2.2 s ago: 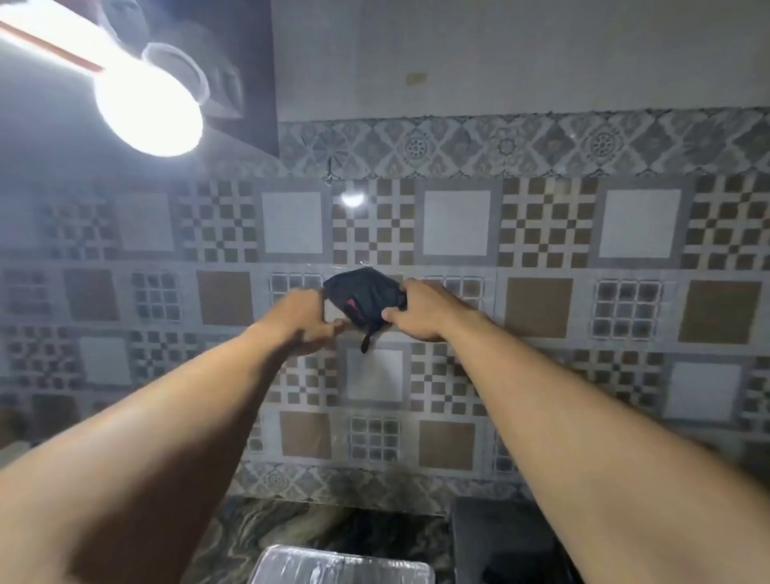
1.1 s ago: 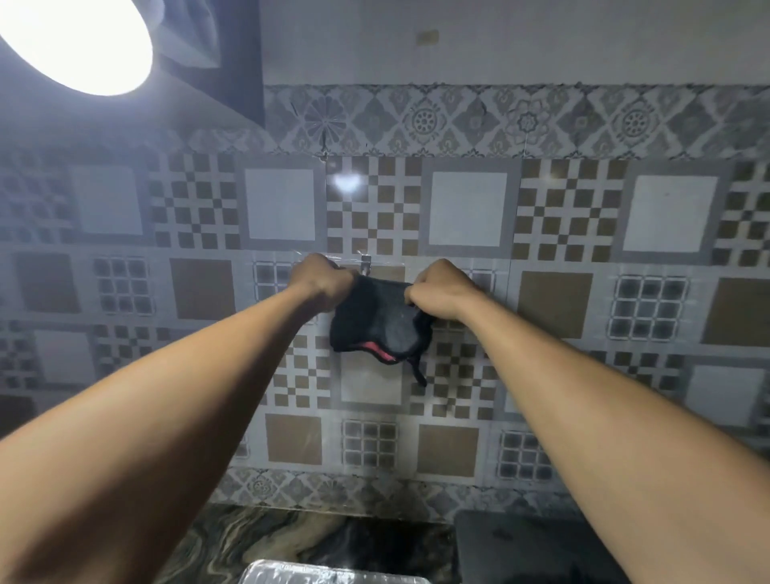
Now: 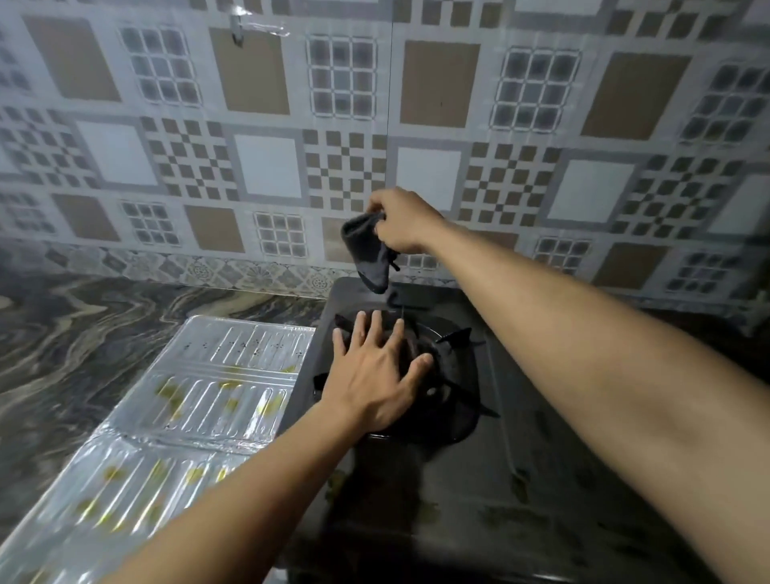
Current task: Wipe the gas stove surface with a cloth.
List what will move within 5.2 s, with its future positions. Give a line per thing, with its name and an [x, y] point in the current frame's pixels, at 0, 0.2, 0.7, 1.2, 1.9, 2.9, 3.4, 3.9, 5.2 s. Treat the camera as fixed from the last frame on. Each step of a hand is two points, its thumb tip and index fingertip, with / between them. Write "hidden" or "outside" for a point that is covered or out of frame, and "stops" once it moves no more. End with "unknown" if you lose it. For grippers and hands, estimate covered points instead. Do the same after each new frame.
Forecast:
dark grey cloth: [369, 250] [363, 263] [349, 296] [393, 294] [435, 297] [586, 314] [520, 330] [543, 355] [523, 445]
left hand: [426, 352]/[400, 316] [425, 355]/[392, 314] [423, 355]/[385, 312] [430, 352]/[405, 312] [467, 347]/[431, 308] [481, 363]/[458, 314] [473, 360]/[456, 317] [485, 372]/[461, 326] [481, 383]/[472, 338]
right hand: [387, 225]/[367, 225] [379, 247]/[356, 247] [352, 295]/[339, 281] [398, 294]/[375, 281] [456, 299]/[418, 280] [574, 325]/[585, 300] [518, 342]/[513, 314] [539, 374]/[538, 343] [525, 471]/[518, 424]

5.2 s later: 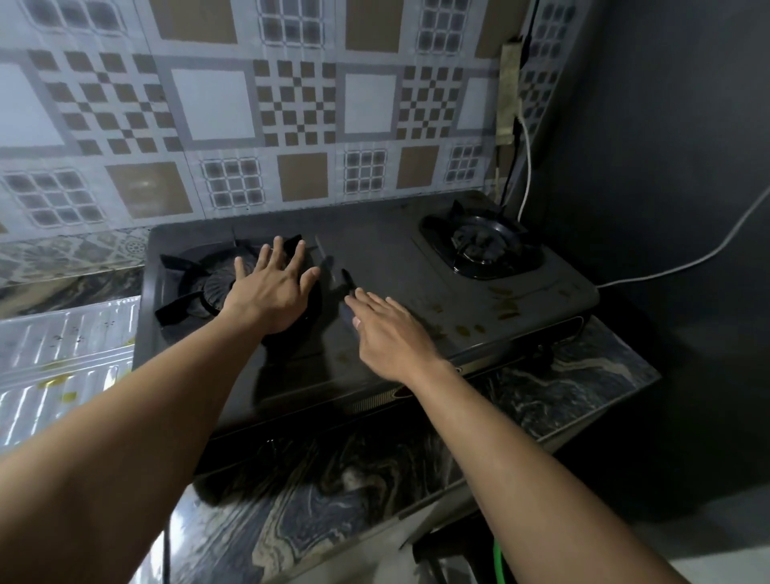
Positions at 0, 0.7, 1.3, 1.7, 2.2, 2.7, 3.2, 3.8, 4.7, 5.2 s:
dark grey cloth: [356, 301] [368, 313] [421, 306] [484, 294] [538, 283] [566, 263] [539, 239] [484, 199] [384, 208] [369, 211]
left hand: [315, 269]/[301, 239] [317, 274]/[311, 249] [341, 270]/[326, 243] [435, 293]/[421, 267] [446, 296]/[430, 272] [450, 295]/[422, 260] [456, 273]/[415, 249] [431, 278]/[418, 238] [411, 276]/[394, 240] [353, 253]/[351, 250]
right hand: [360, 316]/[350, 289] [377, 327]/[364, 300] [426, 315]/[419, 288] [489, 301]/[486, 281] [544, 289]/[539, 274] [570, 265]/[565, 251] [531, 226]/[515, 219] [487, 190]/[469, 180] [393, 208]/[371, 196] [390, 209]/[357, 199]

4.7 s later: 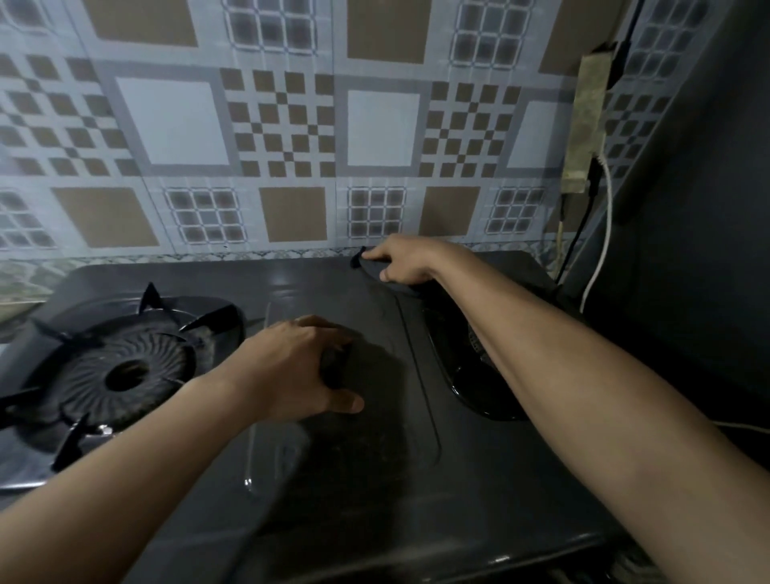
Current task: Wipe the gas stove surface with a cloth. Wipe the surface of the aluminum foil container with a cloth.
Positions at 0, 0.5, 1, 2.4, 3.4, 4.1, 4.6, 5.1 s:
dark grey cloth: [380, 270] [344, 278] [261, 398] outside outside outside outside outside
left hand: [367, 404]/[365, 330] [277, 357]/[287, 344] [105, 396]/[128, 334] [28, 407]/[82, 354] unknown
right hand: [390, 272]/[367, 251] [372, 280]/[331, 259] [260, 416]/[267, 369] outside outside outside outside outside

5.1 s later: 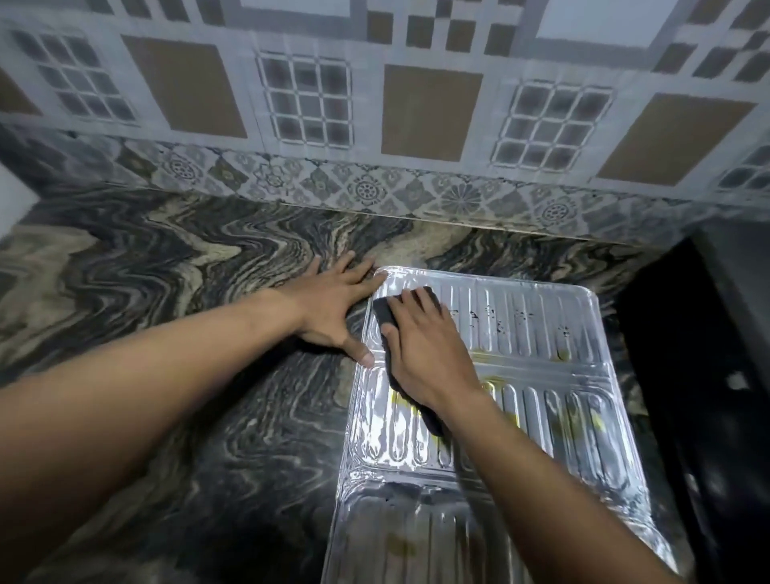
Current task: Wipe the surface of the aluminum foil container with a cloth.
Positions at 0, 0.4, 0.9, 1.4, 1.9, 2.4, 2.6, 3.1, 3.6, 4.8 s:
dark grey cloth: [399, 319] [409, 311] [490, 298] [555, 308] [573, 367] [548, 370] [459, 358] [420, 396] [493, 406] [603, 504]
left hand: [375, 364]/[384, 269] [372, 367]/[385, 273] [373, 368]/[388, 271] [372, 370]/[395, 279] [373, 371]/[396, 278] [362, 414]/[380, 296] [358, 412]/[379, 294] [357, 413]/[379, 293] [383, 489]/[387, 345] [375, 488]/[385, 343]
right hand: [388, 323]/[394, 295] [383, 332]/[381, 296] [467, 307]/[474, 277] [534, 311]/[548, 286] [554, 373]/[566, 342] [524, 376]/[537, 347] [439, 374]/[445, 336] [429, 426]/[385, 397] [477, 428]/[473, 381] [572, 530]/[588, 471]

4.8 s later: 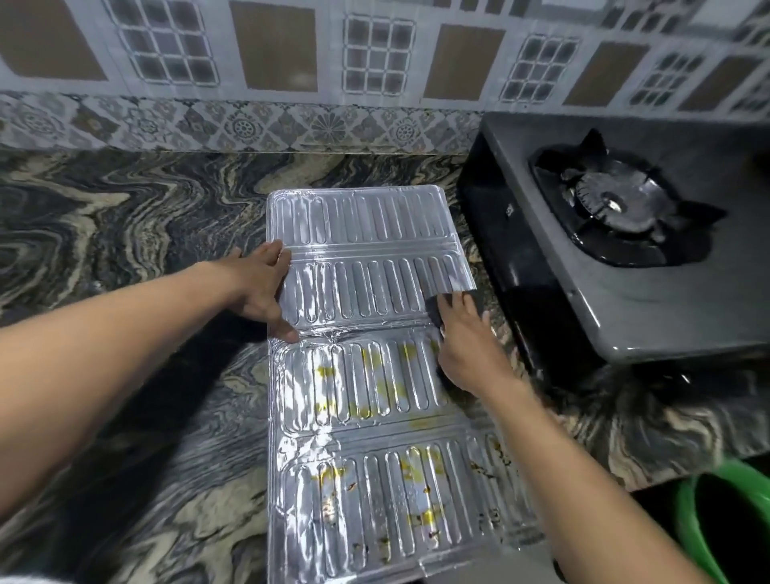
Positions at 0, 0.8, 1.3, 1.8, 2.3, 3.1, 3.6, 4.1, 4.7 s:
dark grey cloth: [454, 311] [357, 343] [320, 350] [310, 387] [405, 361] [444, 401] [290, 495] [419, 470] [503, 474]
left hand: [298, 340]/[287, 246] [281, 345]/[287, 248] [278, 344]/[286, 249] [279, 342]/[287, 248] [325, 419]/[332, 328] [296, 406]/[322, 330] [296, 403]/[319, 332] [295, 403]/[322, 332] [312, 407]/[336, 348]
right hand: [437, 331]/[444, 296] [338, 383]/[344, 321] [304, 398]/[302, 330] [306, 417]/[296, 377] [391, 385]/[393, 344] [424, 429]/[433, 382] [282, 541]/[278, 484] [414, 501]/[412, 446] [495, 517]/[498, 460]

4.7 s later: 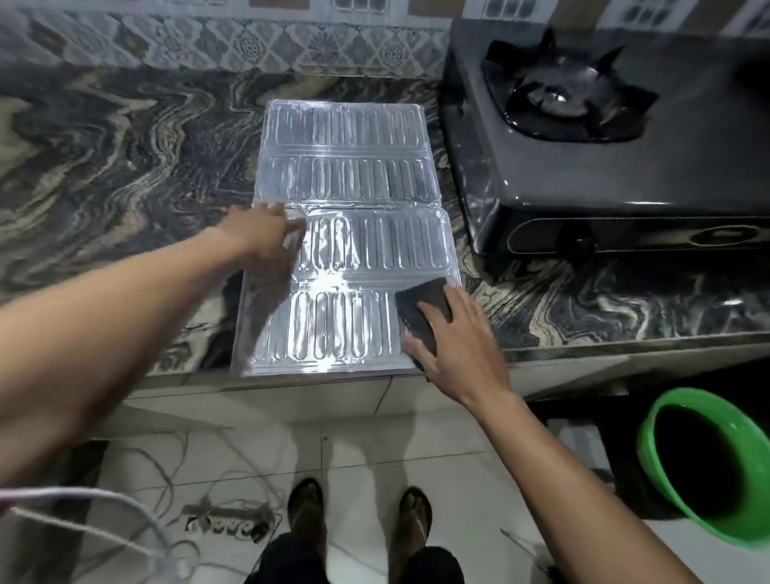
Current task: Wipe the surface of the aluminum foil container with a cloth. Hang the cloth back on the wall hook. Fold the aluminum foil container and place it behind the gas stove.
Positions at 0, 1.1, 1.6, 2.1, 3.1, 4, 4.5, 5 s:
dark grey cloth: [423, 309] [501, 226] [524, 70] outside outside outside outside outside
left hand: [280, 255]/[305, 216] [481, 205]/[461, 199] outside outside outside outside outside [305, 174]/[244, 173]
right hand: [409, 334]/[424, 304] [519, 219]/[508, 213] outside/[516, 7] outside outside outside outside [357, 122]/[327, 82]

